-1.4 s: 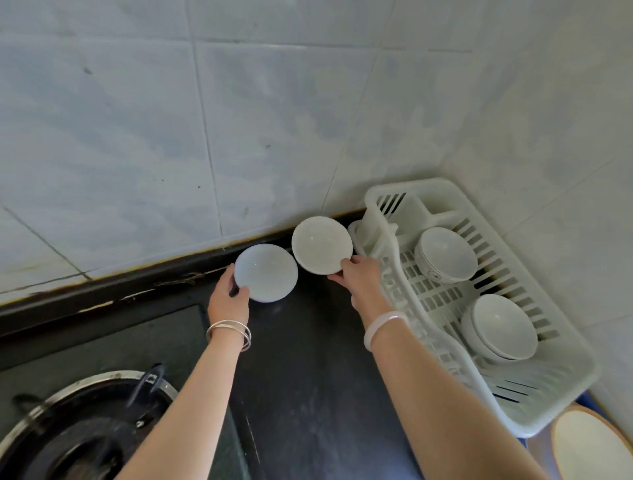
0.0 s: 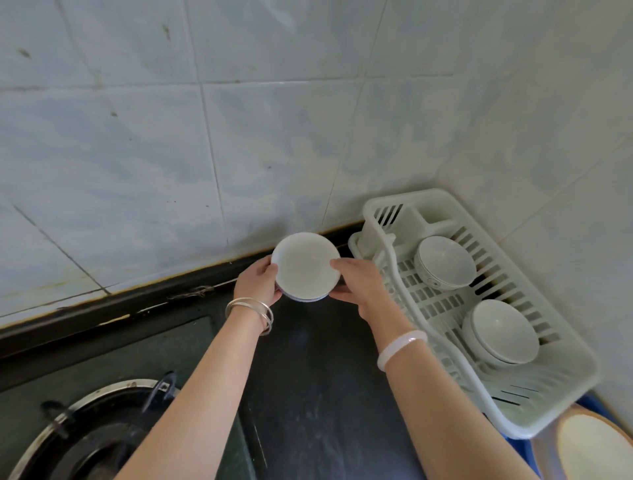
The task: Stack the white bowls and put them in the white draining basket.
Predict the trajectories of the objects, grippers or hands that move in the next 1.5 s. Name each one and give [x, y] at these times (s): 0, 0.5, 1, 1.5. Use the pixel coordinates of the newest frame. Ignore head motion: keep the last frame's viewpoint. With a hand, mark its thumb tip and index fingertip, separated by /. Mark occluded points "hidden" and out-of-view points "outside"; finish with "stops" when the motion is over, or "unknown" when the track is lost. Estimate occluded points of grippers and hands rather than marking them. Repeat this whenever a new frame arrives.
small white bowl: [306, 264] [446, 271] [448, 300] [441, 307]
small white bowl: [306, 272] [443, 278] [445, 306] [440, 312]
left hand: [274, 266]/[277, 253] [407, 263]/[413, 253] [422, 277]/[423, 287] [429, 283]/[427, 284]
right hand: [330, 263]/[332, 259] [478, 282]/[476, 286] [470, 322]/[470, 328] [465, 322]/[461, 335]

